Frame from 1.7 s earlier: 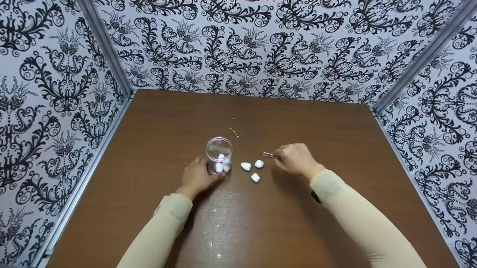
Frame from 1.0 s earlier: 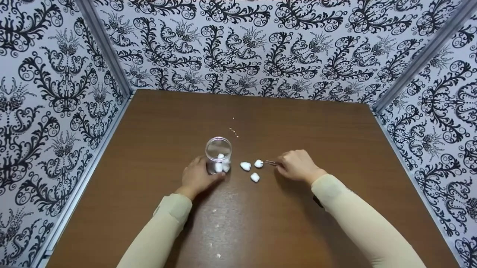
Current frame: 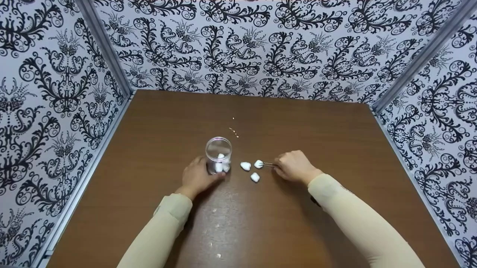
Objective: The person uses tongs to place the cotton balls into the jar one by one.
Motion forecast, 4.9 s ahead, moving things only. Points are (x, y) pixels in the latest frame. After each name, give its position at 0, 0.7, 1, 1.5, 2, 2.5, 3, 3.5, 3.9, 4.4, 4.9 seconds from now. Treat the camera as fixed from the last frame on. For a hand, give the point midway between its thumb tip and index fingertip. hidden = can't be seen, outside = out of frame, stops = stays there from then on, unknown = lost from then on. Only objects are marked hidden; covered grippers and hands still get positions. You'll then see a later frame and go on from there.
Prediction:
small metal tongs: (268, 165) (269, 163) (271, 161) (271, 157) (257, 143) (235, 145) (236, 148) (264, 150) (273, 155) (269, 160) (258, 164)
white cotton ball: (259, 164) (259, 163) (262, 161) (260, 156) (245, 142) (224, 144) (212, 165) stops
right hand: (279, 169) (279, 167) (282, 165) (280, 161) (267, 148) (246, 149) (247, 152) (273, 154) (281, 159) (278, 164) (268, 168)

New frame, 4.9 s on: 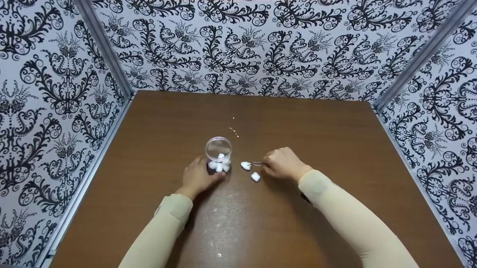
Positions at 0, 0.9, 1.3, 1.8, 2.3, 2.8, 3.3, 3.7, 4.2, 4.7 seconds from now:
small metal tongs: (258, 164) (256, 166) (261, 162) (264, 152) (247, 141) (235, 149) (242, 147) (262, 158) (269, 172) (268, 176)
white cotton ball: (246, 165) (246, 165) (252, 161) (254, 150) (235, 139) (223, 148) hidden hidden hidden hidden
right hand: (268, 168) (267, 171) (272, 167) (274, 156) (256, 146) (245, 153) (252, 151) (271, 162) (282, 176) (280, 180)

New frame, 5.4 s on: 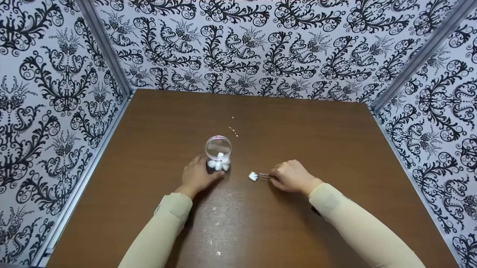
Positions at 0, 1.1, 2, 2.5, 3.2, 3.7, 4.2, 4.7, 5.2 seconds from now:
small metal tongs: (264, 176) (264, 175) (269, 167) (258, 142) (234, 144) (241, 142) (269, 157) (270, 162) (267, 165)
white cotton ball: (253, 176) (253, 176) (258, 167) (245, 141) (222, 145) hidden hidden hidden hidden
right hand: (276, 181) (276, 181) (280, 172) (268, 148) (245, 149) (252, 148) (278, 162) (279, 169) (276, 172)

